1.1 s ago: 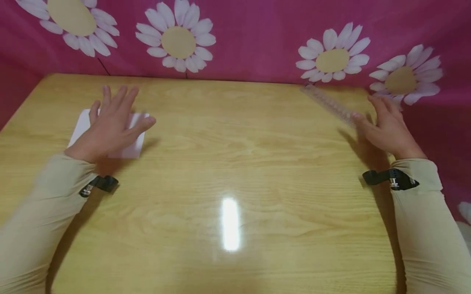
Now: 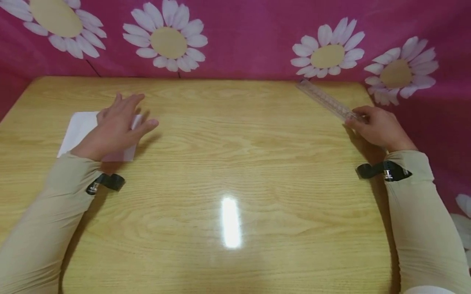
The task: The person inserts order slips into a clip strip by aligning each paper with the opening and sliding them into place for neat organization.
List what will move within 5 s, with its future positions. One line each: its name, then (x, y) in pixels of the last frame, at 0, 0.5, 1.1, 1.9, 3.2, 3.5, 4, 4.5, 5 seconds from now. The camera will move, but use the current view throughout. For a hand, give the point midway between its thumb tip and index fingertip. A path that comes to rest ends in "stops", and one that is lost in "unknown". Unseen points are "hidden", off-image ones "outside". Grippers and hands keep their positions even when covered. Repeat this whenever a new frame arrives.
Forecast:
clear plastic clip strip: (327, 101) (331, 103) (333, 105) (333, 107) (315, 110) (310, 110) (305, 113) (299, 115) (291, 116)
left hand: (158, 109) (156, 111) (157, 109) (211, 94) (259, 99) (270, 102) (277, 100) (272, 106) (265, 107)
right hand: (347, 117) (354, 123) (359, 125) (359, 125) (346, 123) (343, 123) (335, 123) (327, 124) (321, 122)

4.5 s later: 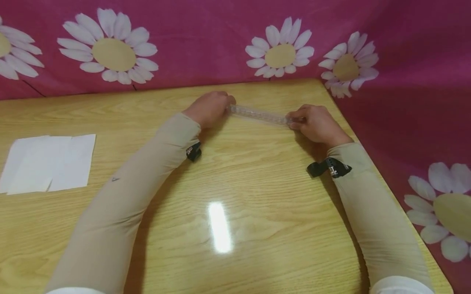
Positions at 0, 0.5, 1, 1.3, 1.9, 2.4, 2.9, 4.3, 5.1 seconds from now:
clear plastic clip strip: (260, 115) (252, 117) (243, 117) (234, 117) (221, 119) (207, 121) (193, 122) (181, 126) (180, 126)
left hand: (234, 109) (226, 110) (215, 111) (206, 112) (192, 117) (179, 120) (165, 124) (152, 127) (137, 116)
right hand: (289, 121) (282, 120) (272, 119) (265, 118) (252, 117) (240, 119) (227, 118) (216, 122) (220, 122)

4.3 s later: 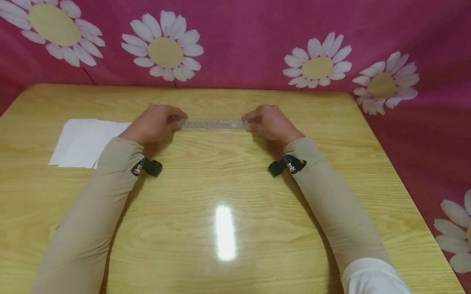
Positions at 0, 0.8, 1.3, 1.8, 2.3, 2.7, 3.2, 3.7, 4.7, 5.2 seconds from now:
left hand: (189, 123) (178, 111) (169, 118) (152, 122) (128, 130) (111, 133) (104, 141) (111, 147) (103, 147) (98, 142)
right hand: (248, 124) (252, 125) (254, 125) (253, 125) (255, 124) (261, 125) stops

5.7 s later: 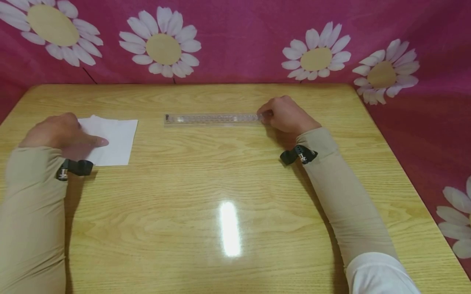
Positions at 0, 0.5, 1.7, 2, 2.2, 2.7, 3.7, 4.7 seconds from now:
white paper order slip: (85, 139) (89, 135) (97, 124) (101, 121) (102, 121) (109, 121) (137, 122) (139, 127)
left hand: (100, 137) (104, 135) (104, 121) (105, 117) (107, 116) (115, 121) (143, 115) (146, 121)

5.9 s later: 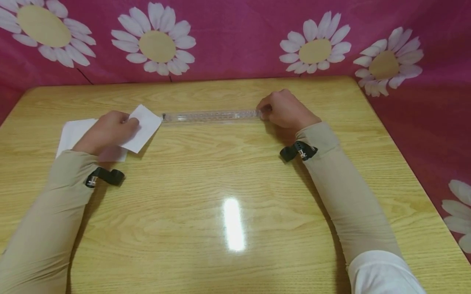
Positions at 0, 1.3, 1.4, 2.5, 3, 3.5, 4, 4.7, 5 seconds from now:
white paper order slip: (139, 129) (143, 131) (143, 131) (151, 131) (157, 132) (161, 134) (162, 134) stops
left hand: (144, 122) (150, 126) (148, 125) (161, 132) (167, 134) (170, 136) (171, 136) (166, 137) (165, 135)

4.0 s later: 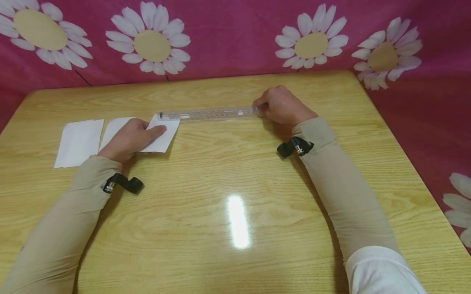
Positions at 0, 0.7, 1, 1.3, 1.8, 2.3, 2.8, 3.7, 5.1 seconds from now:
white paper order slip: (160, 133) (161, 135) (162, 134) (163, 133) (164, 133) (167, 132) (172, 133) (174, 132) (177, 133)
left hand: (168, 135) (163, 136) (163, 134) (164, 135) (166, 133) (169, 134) (173, 136) (176, 136) (178, 133)

